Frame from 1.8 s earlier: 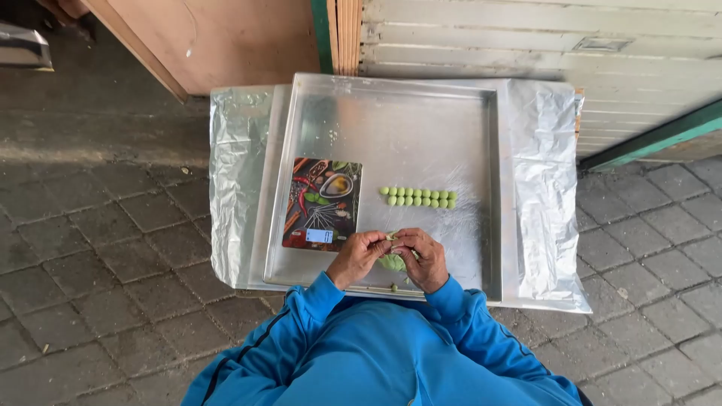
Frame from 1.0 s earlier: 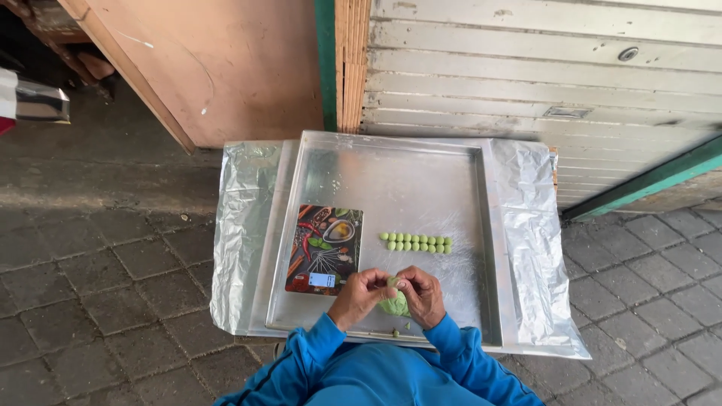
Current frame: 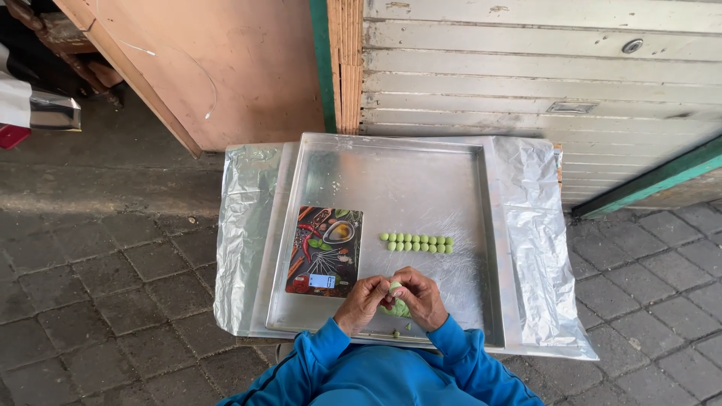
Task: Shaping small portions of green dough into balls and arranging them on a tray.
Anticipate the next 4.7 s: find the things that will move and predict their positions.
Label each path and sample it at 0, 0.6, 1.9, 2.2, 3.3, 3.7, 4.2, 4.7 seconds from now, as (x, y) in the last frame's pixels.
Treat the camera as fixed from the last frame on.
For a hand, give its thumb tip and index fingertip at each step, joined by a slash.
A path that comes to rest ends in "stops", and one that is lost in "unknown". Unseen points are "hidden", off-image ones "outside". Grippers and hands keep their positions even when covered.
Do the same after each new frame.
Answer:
small green dough ball: (395, 288) (391, 280) (387, 281) (389, 287) (387, 286) (379, 287) (387, 278) (389, 288)
left hand: (388, 284)/(396, 297) (388, 285)/(387, 271) (384, 280)/(388, 278) (384, 282)/(385, 293) (382, 283)/(387, 287) (373, 277)/(378, 295) (380, 273)/(383, 286) (383, 280)/(401, 284)
right hand: (396, 291)/(388, 284) (394, 288)/(388, 278) (389, 287)/(381, 287) (395, 288)/(394, 280) (389, 286)/(388, 297) (380, 289)/(378, 288) (394, 280)/(389, 274) (390, 297)/(383, 280)

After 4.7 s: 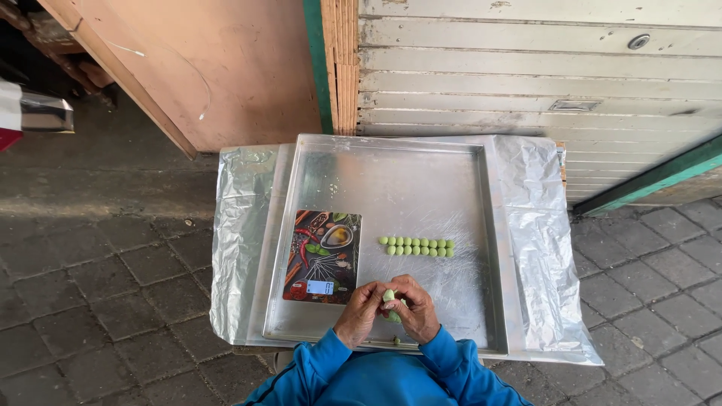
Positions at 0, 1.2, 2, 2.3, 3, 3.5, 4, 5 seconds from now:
left hand: (382, 287)/(401, 290) (379, 288)/(379, 297) (382, 292)/(373, 309) (381, 290)/(387, 295) (396, 297)/(401, 291) (392, 291)/(397, 285) (385, 291)/(390, 287) (388, 299)/(388, 288)
right hand: (390, 305)/(382, 287) (388, 295)/(386, 301) (384, 299)/(379, 285) (393, 295)/(392, 280) (401, 296)/(398, 294) (401, 292)/(395, 286) (389, 295)/(386, 293) (393, 299)/(389, 292)

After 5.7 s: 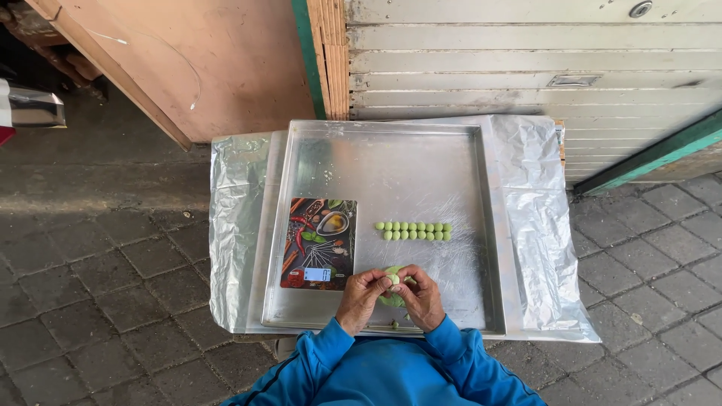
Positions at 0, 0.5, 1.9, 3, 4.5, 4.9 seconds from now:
small green dough ball: (394, 279) (396, 280) (388, 285) (387, 281) (375, 280) (382, 282)
left hand: (391, 281)/(397, 280) (389, 281)/(399, 271) (385, 274)/(388, 289) (381, 271)/(385, 284) (369, 272)/(370, 287) (372, 270)/(373, 294)
right hand: (394, 287)/(395, 280) (395, 282)/(392, 289) (390, 284)/(380, 273) (387, 282)/(388, 268) (383, 278)/(379, 281) (380, 286)/(382, 278)

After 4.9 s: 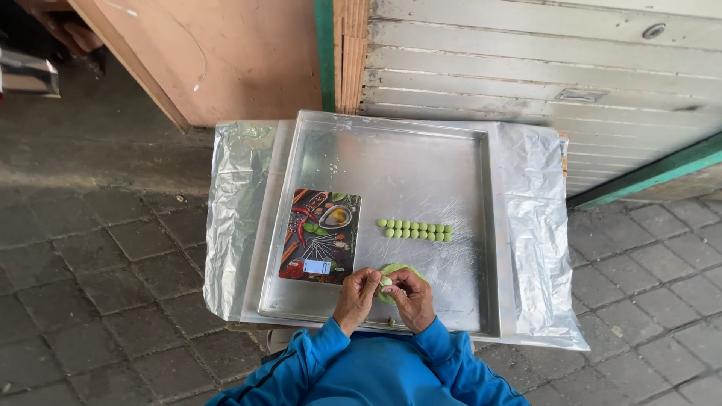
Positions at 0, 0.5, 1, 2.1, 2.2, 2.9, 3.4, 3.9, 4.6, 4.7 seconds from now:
left hand: (378, 269)/(377, 293) (383, 275)/(391, 293) (391, 278)/(385, 293) (380, 270)/(384, 266) (382, 271)/(382, 264) (389, 272)/(391, 288) (397, 276)/(399, 279) (386, 275)/(386, 281) (377, 274)/(383, 290) (374, 274)/(379, 291)
right hand: (383, 286)/(386, 277) (386, 297)/(390, 280) (395, 286)/(390, 283) (380, 278)/(378, 273) (380, 277)/(377, 275) (387, 278)/(388, 276) (398, 277)/(396, 262) (393, 279)/(388, 273) (381, 283)/(382, 282) (381, 282)/(379, 284)

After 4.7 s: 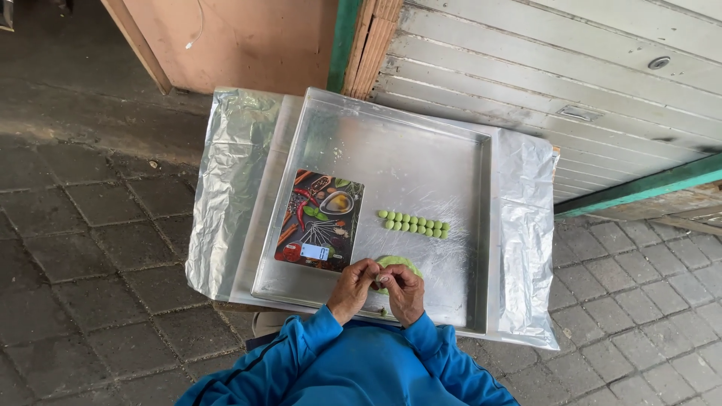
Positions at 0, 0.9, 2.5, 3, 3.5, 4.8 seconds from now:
left hand: (377, 263)/(380, 280) (392, 250)/(397, 223) (369, 254)/(398, 214) (374, 252)/(406, 206) (384, 272)/(405, 214) (369, 265)/(388, 209)
right hand: (382, 272)/(379, 273) (397, 279)/(407, 235) (395, 291)/(426, 228) (408, 298)/(431, 236) unknown

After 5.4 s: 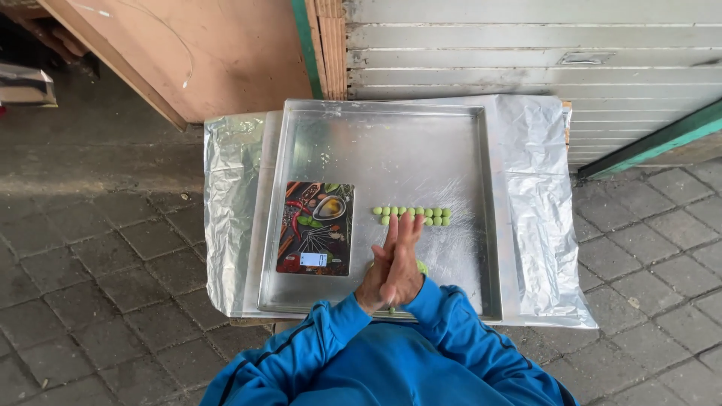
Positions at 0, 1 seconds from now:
left hand: (347, 249)/(393, 219) (353, 254)/(378, 211)
right hand: (385, 298)/(398, 243) (362, 242)/(380, 207)

